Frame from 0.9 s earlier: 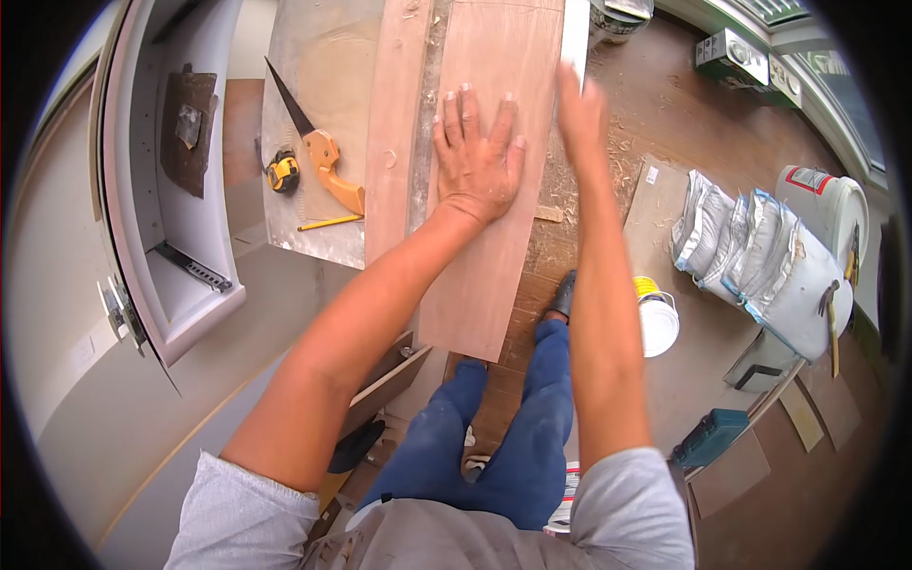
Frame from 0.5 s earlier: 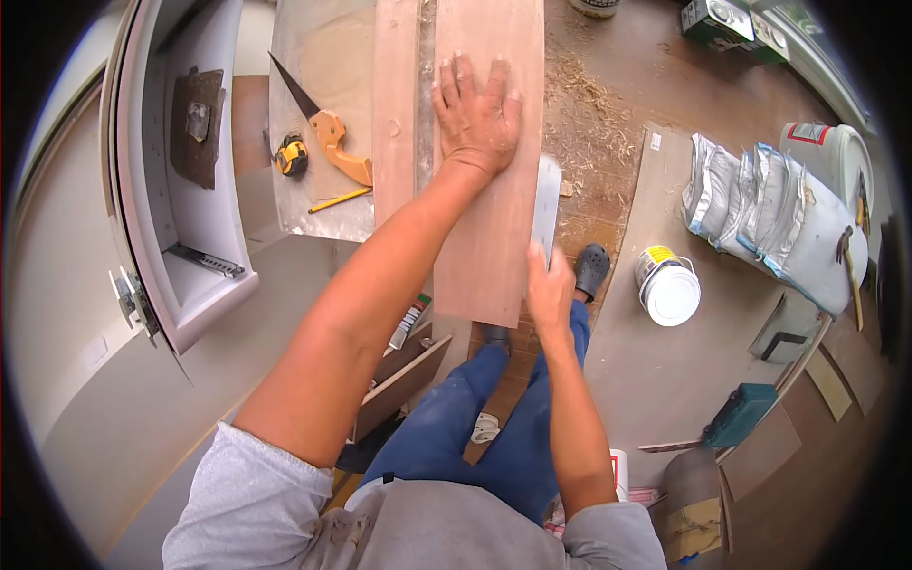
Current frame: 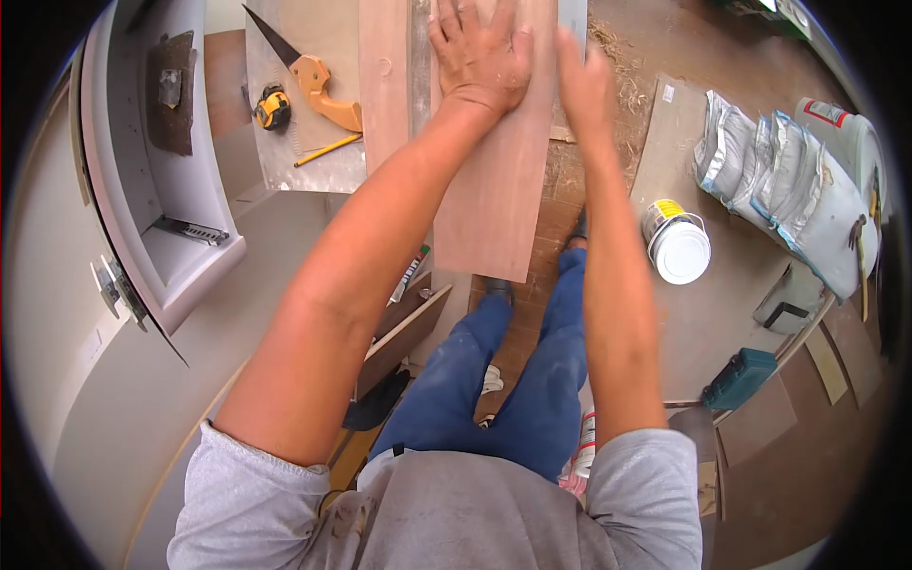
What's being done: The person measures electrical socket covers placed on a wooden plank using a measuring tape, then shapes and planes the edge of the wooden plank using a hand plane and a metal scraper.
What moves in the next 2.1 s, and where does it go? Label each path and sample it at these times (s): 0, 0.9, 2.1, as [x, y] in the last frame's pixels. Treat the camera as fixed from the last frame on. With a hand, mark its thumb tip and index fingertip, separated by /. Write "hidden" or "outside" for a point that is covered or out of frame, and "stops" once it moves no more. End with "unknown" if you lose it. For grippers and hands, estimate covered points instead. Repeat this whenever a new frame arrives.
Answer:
flat metal scraper: [573, 21] [549, 227] outside
right hand: [559, 38]/[567, 62] [535, 246]/[543, 249] outside/[571, 13]

